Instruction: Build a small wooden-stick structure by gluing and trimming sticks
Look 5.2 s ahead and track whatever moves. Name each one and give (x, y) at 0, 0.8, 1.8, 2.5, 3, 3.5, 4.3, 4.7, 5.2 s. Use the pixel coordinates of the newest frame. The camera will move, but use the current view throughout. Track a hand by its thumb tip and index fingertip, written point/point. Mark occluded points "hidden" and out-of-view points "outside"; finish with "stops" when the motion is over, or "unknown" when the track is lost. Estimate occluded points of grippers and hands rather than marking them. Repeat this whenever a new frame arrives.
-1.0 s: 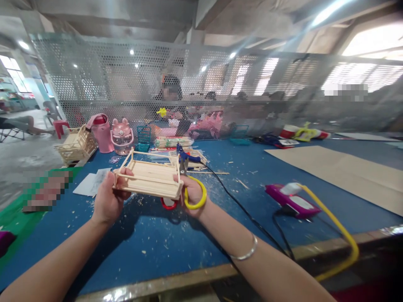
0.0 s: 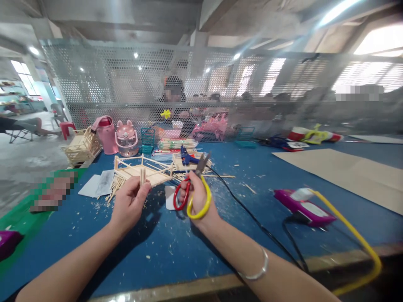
wooden-stick frame with slatted base: (144, 173) (139, 164) (139, 169) (139, 167) (141, 170) (148, 184) (143, 182) stops
scissors with red and yellow handles: (179, 198) (169, 194) (223, 209) (230, 212) stops
small white sandpaper piece: (170, 198) (170, 198) (170, 198) (168, 192) (179, 173) (170, 168) (154, 186) (154, 185) (172, 181)
left hand: (149, 184)/(151, 187) (139, 182)/(147, 191) (142, 185)/(143, 187) (149, 189)/(149, 185) (156, 193)/(157, 193) (163, 197)/(162, 206) (156, 192)/(158, 202) (156, 191)/(157, 200) (155, 190)/(156, 190)

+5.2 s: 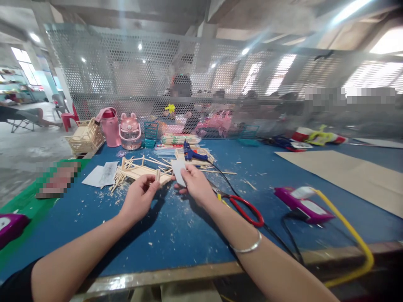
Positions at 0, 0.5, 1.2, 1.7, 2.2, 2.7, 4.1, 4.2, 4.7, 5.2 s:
wooden-stick frame with slatted base: (147, 173) (148, 178) (165, 167) (158, 161) (150, 164) (150, 165) (148, 163) (147, 164) (148, 162) (154, 162)
small white sandpaper piece: (179, 172) (175, 178) (194, 164) (208, 152) (173, 166) (165, 169) (164, 167) (159, 177) (154, 178) (153, 181)
left hand: (159, 182)/(159, 182) (168, 198)/(169, 188) (147, 176)/(145, 163) (149, 177)/(156, 180) (159, 183)/(160, 194) (160, 183)/(160, 194) (161, 185)/(160, 197) (160, 185)/(163, 194) (160, 189)/(165, 194) (162, 192)/(167, 197)
right hand: (180, 169)/(175, 169) (174, 175)/(169, 175) (189, 165)/(190, 165) (203, 155)/(200, 151) (179, 179)/(162, 169) (170, 181)/(156, 170) (169, 184)/(154, 171) (169, 184)/(153, 173) (164, 191)/(149, 178) (165, 191)/(151, 180)

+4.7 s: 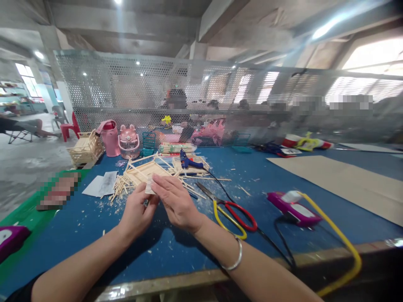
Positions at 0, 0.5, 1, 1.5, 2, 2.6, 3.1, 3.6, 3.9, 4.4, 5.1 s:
wooden-stick frame with slatted base: (146, 171) (152, 170) (148, 173) (152, 171) (151, 171) (151, 171) (150, 174) (149, 175) (149, 176) (148, 177) (155, 176)
small white sandpaper piece: (152, 185) (150, 188) (154, 183) (153, 187) (153, 187) (157, 185) (168, 171) (156, 183) (159, 182) (155, 184) (153, 195)
right hand: (161, 197)/(148, 186) (162, 198)/(149, 188) (163, 194)/(153, 180) (163, 196)/(153, 183) (162, 198)/(152, 184) (163, 197)/(151, 183) (172, 187)/(162, 173) (164, 193)/(153, 183) (164, 194)/(152, 183) (162, 197)/(150, 186) (162, 199)/(150, 187)

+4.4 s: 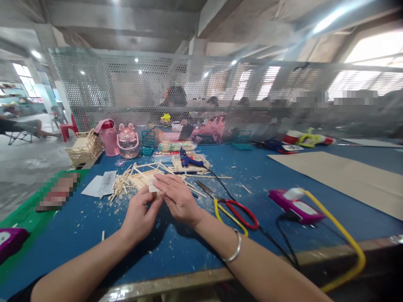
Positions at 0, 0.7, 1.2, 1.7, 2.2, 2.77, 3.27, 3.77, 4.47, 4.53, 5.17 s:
wooden-stick frame with slatted base: (147, 177) (154, 176) (157, 182) (156, 182) (156, 180) (159, 180) (158, 186) (159, 189) (161, 188) (161, 188) (146, 174)
small white sandpaper piece: (154, 185) (152, 195) (170, 169) (170, 171) (151, 195) (179, 175) (180, 180) (184, 176) (186, 177) (186, 176) (166, 176)
left hand: (160, 197)/(163, 204) (161, 198)/(164, 205) (147, 180)/(152, 194) (151, 182)/(157, 194) (162, 195)/(166, 200) (152, 184)/(156, 188) (148, 184)/(145, 178) unknown
right hand: (161, 198)/(149, 187) (161, 199)/(148, 188) (176, 181)/(165, 171) (175, 179)/(164, 172) (159, 198)/(148, 189) (184, 170)/(174, 169) (180, 169)/(174, 174) (186, 167)/(181, 172) (186, 168)/(182, 173) (185, 168)/(181, 174) (172, 185)/(162, 177)

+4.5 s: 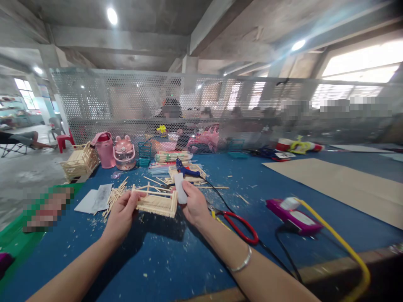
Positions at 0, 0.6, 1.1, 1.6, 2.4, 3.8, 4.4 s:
wooden-stick frame with slatted base: (156, 201) (141, 188) (139, 190) (139, 193) (140, 193) (150, 203) (150, 199)
small white sandpaper piece: (181, 188) (160, 190) (151, 198) (149, 202) (147, 206) (156, 200) (157, 188)
left hand: (139, 191)/(143, 200) (147, 203)/(145, 217) (151, 209)/(154, 220) (153, 210)/(158, 212) (154, 213)/(157, 221) (150, 208)/(149, 206) (150, 206)/(148, 201)
right hand: (180, 180)/(176, 186) (166, 199)/(156, 191) (156, 209)/(144, 195) (155, 211)/(143, 197) (152, 219)/(144, 197) (158, 206)/(148, 193) (159, 203)/(148, 190)

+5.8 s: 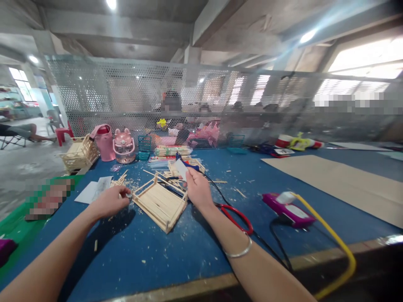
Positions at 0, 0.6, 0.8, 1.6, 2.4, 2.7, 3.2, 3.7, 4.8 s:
wooden-stick frame with slatted base: (160, 203) (169, 208) (165, 205) (147, 188) (152, 190) (152, 190) (148, 187) (147, 189) (143, 191)
small white sandpaper piece: (182, 169) (176, 169) (185, 163) (143, 190) (160, 180) (160, 181) (154, 187) (147, 189) (169, 172)
left hand: (129, 197)/(131, 197) (147, 195)/(147, 202) (141, 184)/(144, 190) (150, 198)/(151, 209) (150, 198)/(152, 204) (151, 198)/(153, 204) (151, 198)/(153, 206) (151, 198)/(152, 207) (117, 174)/(114, 180)
right hand: (187, 172)/(179, 173) (182, 172)/(174, 167) (191, 167)/(182, 161) (160, 195)/(150, 184) (162, 191)/(152, 180) (161, 192)/(151, 183) (160, 195)/(148, 186) (160, 194)/(149, 184) (175, 195)/(166, 170)

